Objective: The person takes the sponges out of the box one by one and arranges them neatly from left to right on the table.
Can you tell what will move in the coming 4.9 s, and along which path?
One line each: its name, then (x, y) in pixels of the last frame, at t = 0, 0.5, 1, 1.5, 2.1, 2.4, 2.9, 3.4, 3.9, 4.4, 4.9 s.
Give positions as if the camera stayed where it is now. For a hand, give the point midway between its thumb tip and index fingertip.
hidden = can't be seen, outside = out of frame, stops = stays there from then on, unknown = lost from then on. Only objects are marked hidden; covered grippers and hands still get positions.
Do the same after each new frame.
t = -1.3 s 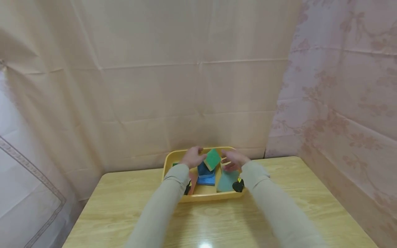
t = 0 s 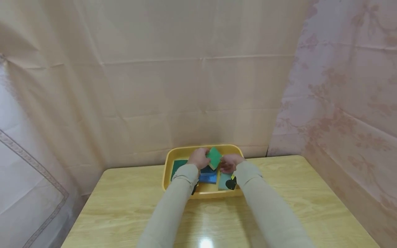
left hand: (211, 155) (210, 158) (207, 161) (208, 161) (207, 163) (207, 161) (206, 163) (206, 163) (209, 160) (211, 156) (209, 155)
right hand: (220, 162) (221, 163) (219, 163) (220, 165) (219, 164) (219, 164) (219, 164) (219, 163) (223, 160) (224, 155) (222, 154)

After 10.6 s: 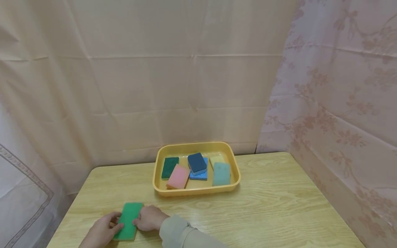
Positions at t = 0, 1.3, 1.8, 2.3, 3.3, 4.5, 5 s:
bright green and yellow sponge: (129, 221) (131, 218) (130, 218) (133, 218) (138, 226) stops
left hand: (124, 220) (125, 217) (126, 216) (129, 212) (153, 183) (171, 168) (172, 170)
right hand: (139, 224) (139, 221) (138, 222) (144, 217) (167, 178) (187, 172) (185, 179)

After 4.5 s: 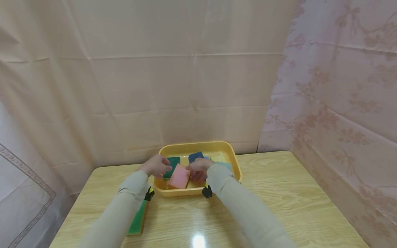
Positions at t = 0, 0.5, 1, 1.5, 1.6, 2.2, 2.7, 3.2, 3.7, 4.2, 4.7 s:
left hand: (172, 167) (173, 169) (171, 175) (174, 170) (174, 171) (178, 171) (179, 174) (178, 175) (179, 171) (178, 170) (180, 168)
right hand: (188, 171) (186, 179) (184, 172) (187, 166) (187, 166) (188, 167) (190, 172) (190, 171) (189, 169) (187, 167) (188, 166)

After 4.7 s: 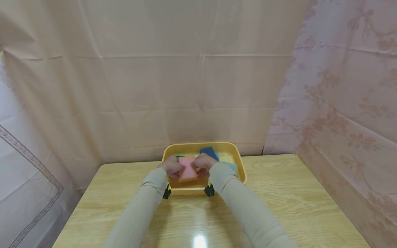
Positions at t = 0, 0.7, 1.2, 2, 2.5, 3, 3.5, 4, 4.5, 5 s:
pink sponge: (187, 169) (187, 167) (187, 167) (186, 167) (185, 167) (185, 168) (185, 168) (182, 167) (181, 169) (179, 172)
left hand: (185, 167) (184, 167) (185, 168) (183, 165) (183, 166) (181, 166) (182, 163) (179, 162) (177, 163) (175, 165)
right hand: (193, 166) (191, 164) (191, 163) (191, 162) (189, 163) (189, 163) (190, 162) (187, 164) (185, 166) (184, 168)

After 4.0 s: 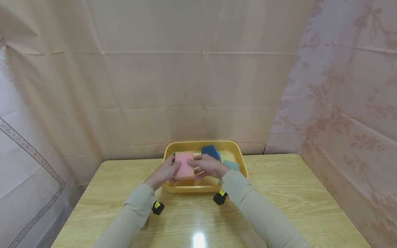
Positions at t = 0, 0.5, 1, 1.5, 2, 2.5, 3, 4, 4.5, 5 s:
pink sponge: (184, 165) (183, 167) (181, 170) (178, 172) (173, 177) (169, 182) (164, 186) (165, 198) (165, 203) (165, 205)
left hand: (180, 160) (179, 161) (176, 162) (174, 166) (169, 170) (165, 173) (161, 177) (161, 190) (160, 195) (160, 197)
right hand: (188, 162) (187, 164) (186, 166) (184, 170) (179, 174) (175, 178) (173, 186) (175, 196) (175, 202) (176, 205)

